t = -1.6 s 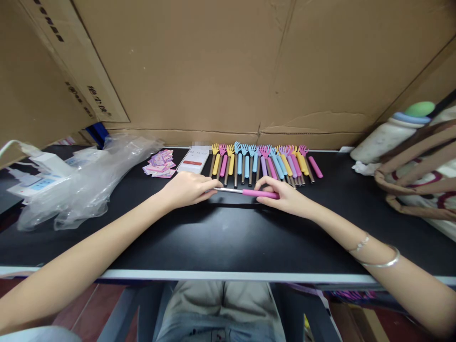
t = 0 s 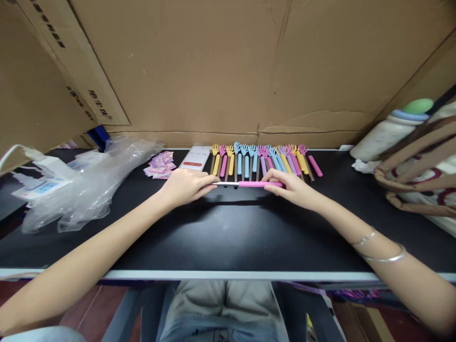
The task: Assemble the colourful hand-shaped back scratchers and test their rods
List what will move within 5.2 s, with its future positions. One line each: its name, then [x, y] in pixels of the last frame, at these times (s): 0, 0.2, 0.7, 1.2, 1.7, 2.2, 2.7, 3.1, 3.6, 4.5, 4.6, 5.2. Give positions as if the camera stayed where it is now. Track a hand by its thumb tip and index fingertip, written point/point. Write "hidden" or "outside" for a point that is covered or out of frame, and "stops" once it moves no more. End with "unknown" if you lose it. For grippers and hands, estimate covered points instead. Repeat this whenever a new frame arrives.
pink telescopic back scratcher: [237, 184] [236, 186] [235, 187] [235, 189] [235, 183] [235, 183] [235, 186] [235, 186] [239, 191] [242, 198] stops
left hand: [215, 184]/[214, 181] [215, 186]/[215, 183] [215, 187]/[215, 183] [219, 189]/[216, 186] [217, 184]/[215, 181] [217, 186]/[215, 182] [217, 187]/[215, 183] [217, 186]/[213, 183] [225, 193]/[222, 190] [226, 197]/[225, 194] [227, 198]/[227, 195] [225, 197]/[223, 194]
right hand: [264, 187]/[265, 186] [263, 188]/[264, 188] [263, 190]/[265, 192] [262, 186]/[267, 197] [264, 185]/[266, 184] [265, 182]/[265, 185] [263, 183]/[267, 191] [264, 187]/[265, 190] [260, 193]/[258, 189] [256, 201]/[249, 193] [255, 203]/[247, 195] [257, 199]/[254, 198]

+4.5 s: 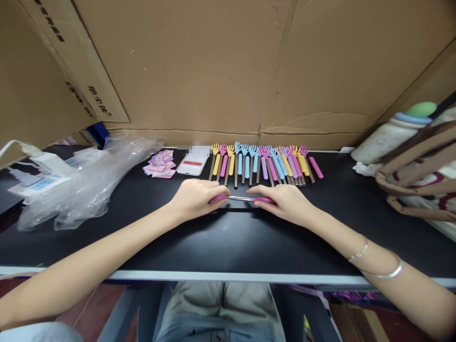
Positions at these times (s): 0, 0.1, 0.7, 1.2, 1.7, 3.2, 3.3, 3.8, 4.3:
pink telescopic back scratcher: [242, 199] [242, 200] [241, 197] [240, 190] [242, 185] [243, 192] [241, 185] [239, 189] [238, 195]
left hand: [225, 197]/[224, 194] [227, 198]/[226, 195] [225, 197]/[223, 194] [213, 189]/[211, 187] [204, 186]/[203, 181] [225, 190]/[229, 188] [220, 186]/[224, 183] [218, 189]/[221, 188] [212, 196]/[208, 192]
right hand: [255, 202]/[249, 194] [255, 204]/[247, 196] [257, 200]/[254, 198] [266, 193]/[266, 192] [280, 188]/[282, 187] [258, 195]/[257, 190] [263, 190]/[263, 187] [263, 191]/[261, 190] [262, 198]/[265, 193]

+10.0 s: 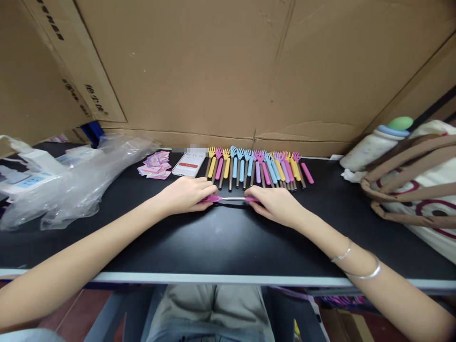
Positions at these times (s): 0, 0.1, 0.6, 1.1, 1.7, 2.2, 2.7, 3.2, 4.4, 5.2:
pink telescopic back scratcher: [234, 199] [235, 197] [234, 200] [236, 191] [243, 180] [243, 170] [235, 192] [236, 199] [246, 179] [237, 189]
left hand: [213, 200]/[208, 197] [217, 198]/[214, 194] [220, 202]/[217, 199] [214, 191]/[207, 189] [131, 172]/[126, 171] [132, 165]/[129, 162] [202, 191]/[192, 192] [225, 200]/[216, 200] [148, 173]/[149, 173] [231, 189]/[221, 190]
right hand: [250, 201]/[248, 199] [248, 200]/[246, 196] [247, 203]/[245, 200] [255, 193]/[256, 192] [351, 191]/[349, 186] [348, 181]/[346, 178] [268, 193]/[265, 193] [245, 203]/[244, 202] [333, 187]/[330, 185] [245, 192]/[245, 193]

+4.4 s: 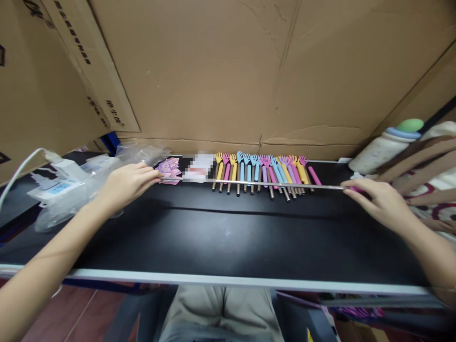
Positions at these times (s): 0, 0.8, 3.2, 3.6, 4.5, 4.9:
pink telescopic back scratcher: [253, 183] [245, 193] [268, 179] [251, 196] [244, 180] [251, 177]
left hand: [161, 179]/[162, 179] [239, 194]/[230, 194] [179, 172]/[180, 169] [234, 195]/[225, 195] [171, 177]/[167, 176] [146, 173]/[144, 170]
right hand: [341, 191]/[338, 189] [252, 197]/[253, 198] [347, 189]/[343, 188] [273, 194]/[272, 196] [313, 187]/[315, 185] [351, 186]/[350, 183]

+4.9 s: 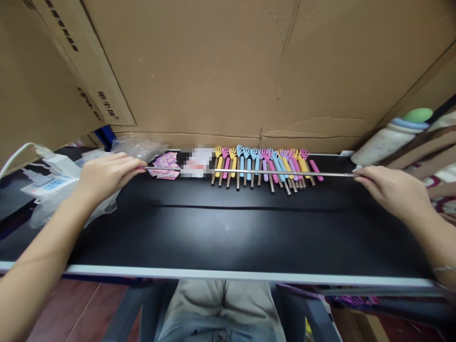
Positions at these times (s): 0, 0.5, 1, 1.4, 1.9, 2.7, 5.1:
pink telescopic back scratcher: [252, 172] [250, 175] [239, 180] [240, 186] [239, 194] [251, 177] [240, 173]
left hand: [143, 169]/[141, 166] [153, 170]/[155, 169] [215, 182]/[215, 181] [232, 185]/[228, 182] [226, 195]/[226, 190] [160, 173]/[164, 170] [111, 150]/[109, 146]
right hand: [354, 180]/[353, 177] [342, 186]/[338, 182] [262, 183]/[262, 184] [245, 188]/[245, 186] [247, 197]/[250, 197] [334, 183]/[333, 180] unknown

